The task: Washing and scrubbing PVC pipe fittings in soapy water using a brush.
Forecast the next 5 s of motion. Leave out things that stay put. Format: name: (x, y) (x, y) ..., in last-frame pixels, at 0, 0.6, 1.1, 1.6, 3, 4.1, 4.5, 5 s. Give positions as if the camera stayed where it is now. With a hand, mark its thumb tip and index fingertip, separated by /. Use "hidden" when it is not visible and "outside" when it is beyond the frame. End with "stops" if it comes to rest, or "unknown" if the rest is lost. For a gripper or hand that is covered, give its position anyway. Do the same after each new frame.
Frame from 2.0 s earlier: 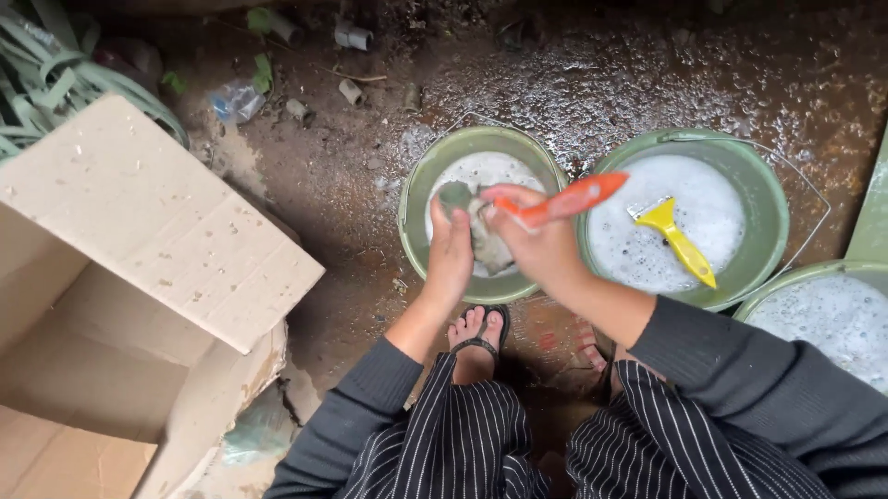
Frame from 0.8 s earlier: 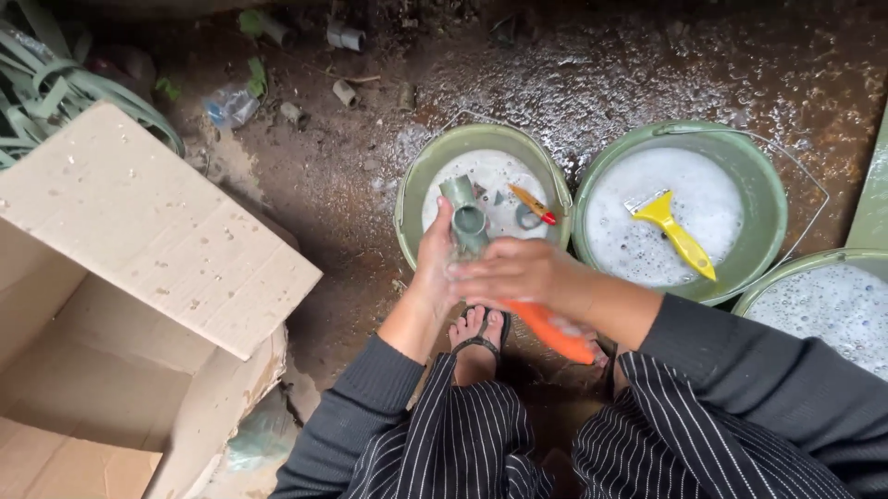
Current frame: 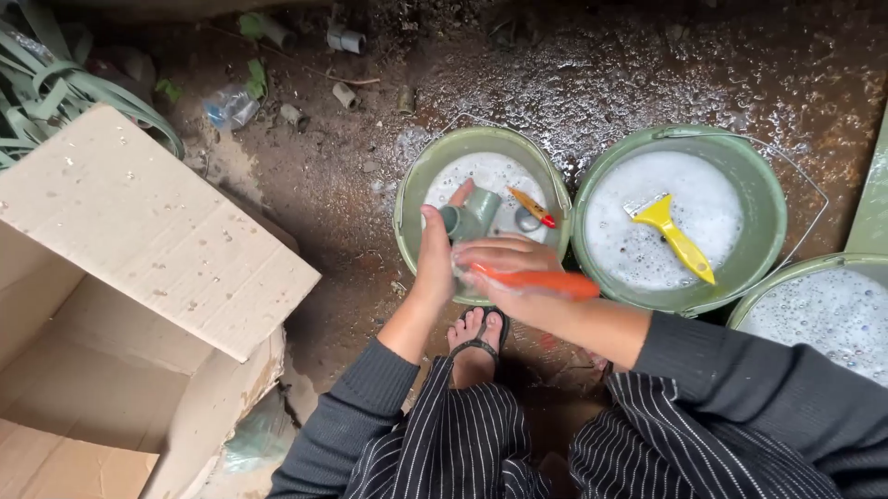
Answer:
grey-green PVC tee fitting: (472, 218) (468, 243) (474, 264) (470, 244) (444, 234) (692, 210) stops
wide orange-handled paintbrush: (524, 281) (542, 232) (543, 240) (550, 231) (506, 271) (586, 199) (590, 185) (567, 187)
left hand: (429, 199)/(477, 181) (450, 206)/(490, 213) (461, 234)/(478, 221) (435, 222)/(464, 227) (422, 208)/(459, 201) (479, 266)/(454, 224) (469, 263)/(455, 218) (485, 264)/(471, 217)
right hand: (459, 277)/(456, 262) (474, 239)/(468, 223) (489, 249)/(479, 234) (517, 209)/(501, 205) (484, 279)/(463, 265) (551, 213)/(545, 181) (551, 192)/(549, 158) (521, 193)/(523, 159)

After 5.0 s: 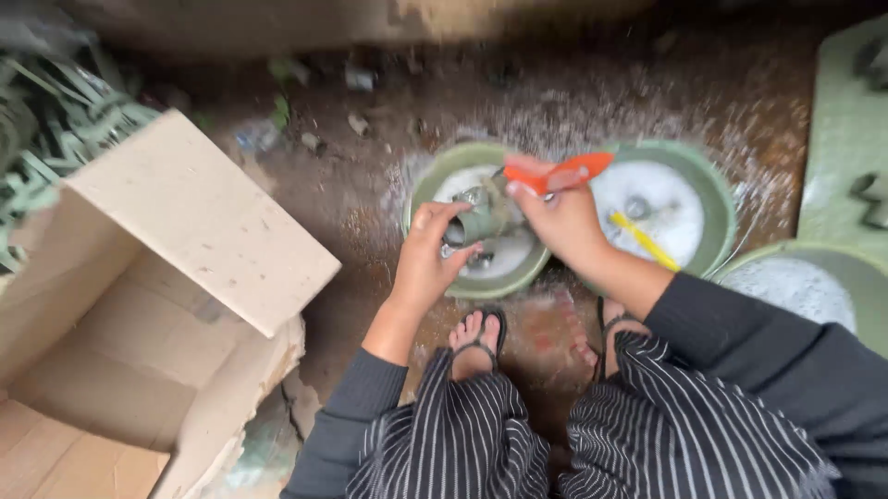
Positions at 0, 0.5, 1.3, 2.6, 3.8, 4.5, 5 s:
grey-green PVC tee fitting: (479, 219) (411, 211) (402, 162) (376, 168) (406, 186) (418, 178) (400, 165)
wide orange-handled paintbrush: (547, 180) (561, 127) (561, 87) (500, 272) (513, 224) (575, 107) (484, 148)
left hand: (482, 250)/(469, 208) (413, 208)/(341, 138) (417, 145)/(376, 96) (319, 149)/(378, 122) (338, 126)/(404, 118) (391, 134)/(417, 130) (342, 125)/(400, 124)
right hand: (510, 186)/(510, 159) (482, 134)/(482, 85) (474, 107)/(459, 94) (409, 285)/(381, 261) (403, 234)/(392, 218) (451, 90)/(437, 57) (368, 147)/(360, 116)

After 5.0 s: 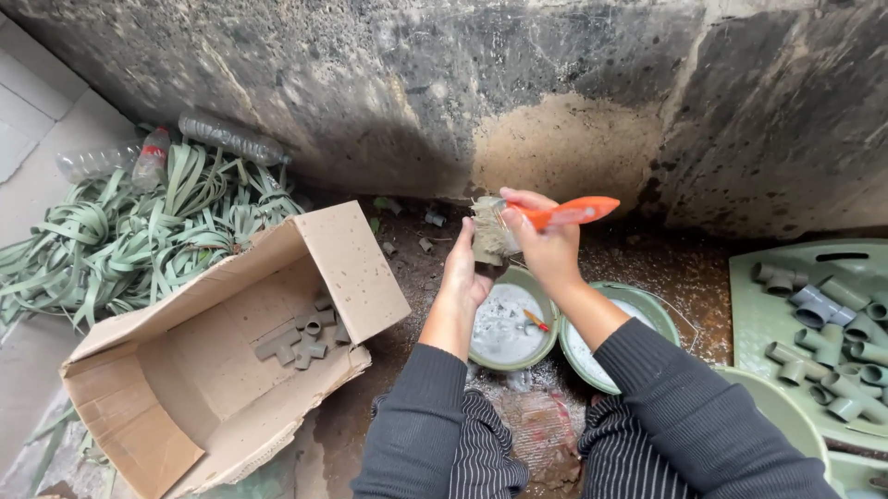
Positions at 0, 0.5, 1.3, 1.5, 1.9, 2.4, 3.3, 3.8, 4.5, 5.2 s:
grey-green PVC tee fitting: (487, 241) (469, 220) (504, 232) (479, 228) (494, 247) (491, 236) (492, 234) (474, 240) (489, 241) (480, 236)
wide orange-handled paintbrush: (547, 218) (504, 249) (564, 235) (562, 237) (580, 252) (566, 252) (597, 226) (537, 302) (498, 348) (498, 348)
small wooden-handled brush: (536, 320) (536, 320) (536, 320) (536, 320) (536, 320) (536, 320) (536, 320) hidden hidden (509, 260)
left hand: (467, 215)/(492, 223) (457, 208)/(446, 215) (496, 220)/(490, 212) (446, 214)/(474, 221) (492, 213)/(508, 235) (466, 212)/(472, 201) (469, 210)/(503, 216) (450, 215)/(478, 232) (468, 224)/(490, 238) (459, 226)/(471, 239)
right hand: (502, 210)/(503, 198) (474, 252)/(469, 239) (521, 225)/(525, 214) (528, 237)/(530, 227) (519, 245)/(525, 227) (541, 226)/(547, 212) (553, 203)/(554, 192) (492, 285)/(486, 277) (524, 321)/(521, 317) (547, 288)/(521, 266)

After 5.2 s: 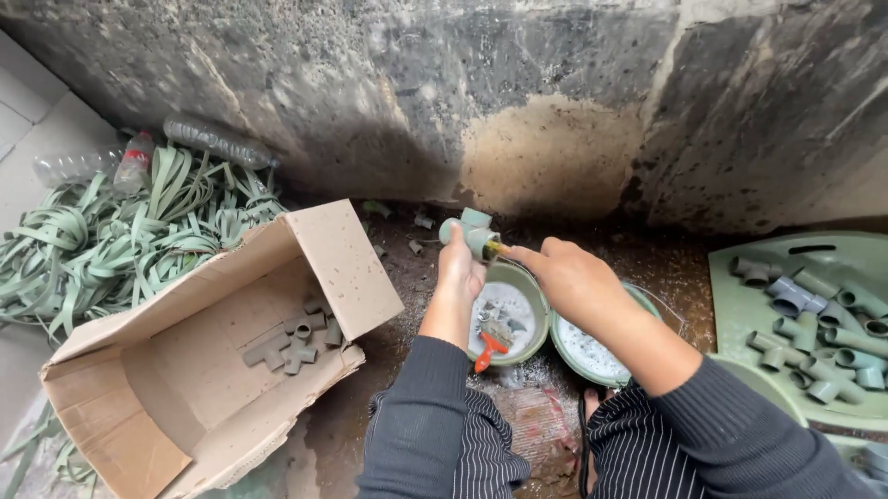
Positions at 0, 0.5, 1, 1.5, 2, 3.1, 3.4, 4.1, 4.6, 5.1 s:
grey-green PVC tee fitting: (472, 233) (473, 227) (472, 224) (475, 227) (461, 231) (491, 241) (491, 230) (489, 228) (497, 257) (488, 263)
small wooden-handled brush: (504, 251) (517, 247) (514, 240) (502, 237) (509, 239) (519, 233) (532, 239) (534, 230) (524, 268) (555, 214)
left hand: (452, 222)/(462, 236) (450, 221)/(483, 222) (451, 214)/(467, 223) (454, 216)/(468, 228) (436, 222)/(462, 228) (481, 210)/(502, 238) (494, 207)/(480, 211) (483, 202)/(503, 213) (514, 231)/(511, 245) (496, 232)/(502, 268)
right hand: (542, 275)/(516, 256) (535, 261)/(528, 242) (531, 257)/(523, 242) (525, 253)/(515, 239) (528, 249)/(522, 231) (553, 253)/(534, 241) (554, 258)/(546, 246) (562, 213)/(564, 240) (549, 273)/(534, 263) (586, 232)/(573, 214)

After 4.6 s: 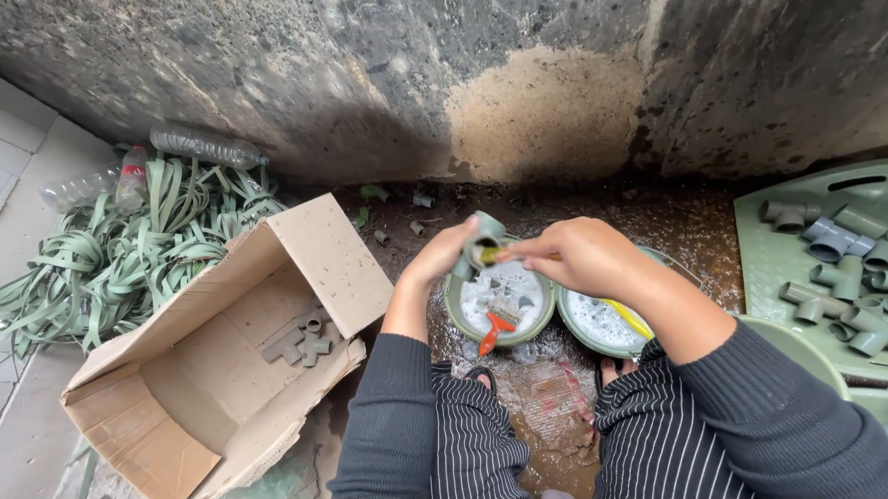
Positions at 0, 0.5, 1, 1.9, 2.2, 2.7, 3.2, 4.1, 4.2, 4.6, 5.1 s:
grey-green PVC tee fitting: (479, 244) (467, 252) (485, 243) (461, 240) (455, 236) (466, 236) (472, 218) (483, 245) (485, 246) (474, 239) (486, 227)
small wooden-handled brush: (505, 255) (528, 195) (506, 242) (489, 244) (476, 216) (480, 252) (497, 225) (508, 233) (496, 217) (490, 244) (501, 225)
left hand: (490, 216)/(494, 227) (472, 219)/(484, 255) (477, 211)/(497, 245) (451, 209)/(455, 223) (437, 218)/(443, 236) (468, 210)/(464, 214) (489, 238)/(478, 199) (498, 258)/(487, 214) (500, 257)/(487, 211) (489, 258)/(477, 213) (493, 245)/(487, 204)
right hand: (528, 261)/(512, 251) (561, 214)/(545, 195) (518, 258)/(515, 244) (498, 245)/(492, 237) (498, 253)/(485, 226) (489, 254)/(478, 244) (519, 238)/(509, 224) (527, 247)/(518, 234) (521, 237)/(504, 220) (515, 259)/(503, 247) (520, 238)/(524, 241)

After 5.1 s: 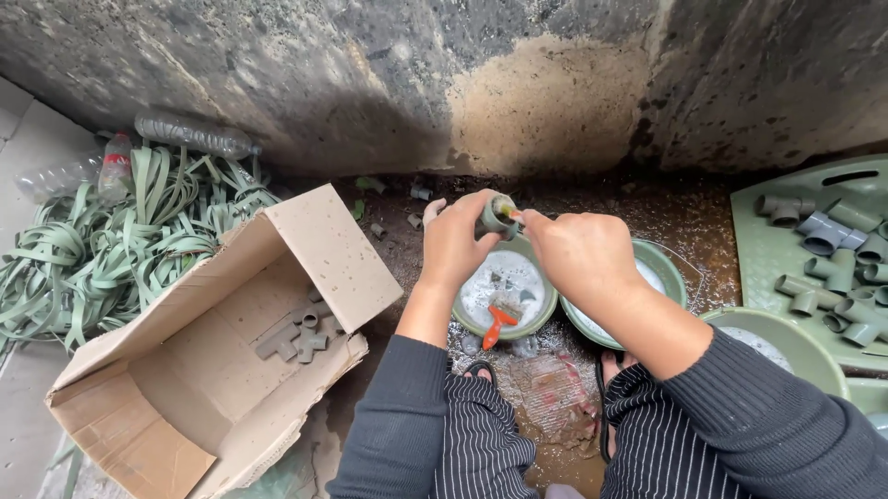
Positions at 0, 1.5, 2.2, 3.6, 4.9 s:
grey-green PVC tee fitting: (495, 218) (490, 218) (468, 204) (486, 211) (463, 215)
left hand: (503, 236)/(497, 194) (483, 236)/(499, 200) (454, 215)/(483, 200) (470, 224)/(496, 200) (454, 235)/(467, 197)
right hand: (534, 228)/(537, 231) (523, 236)/(517, 234) (534, 237)/(529, 229) (551, 243)/(537, 225) (542, 235)/(516, 212)

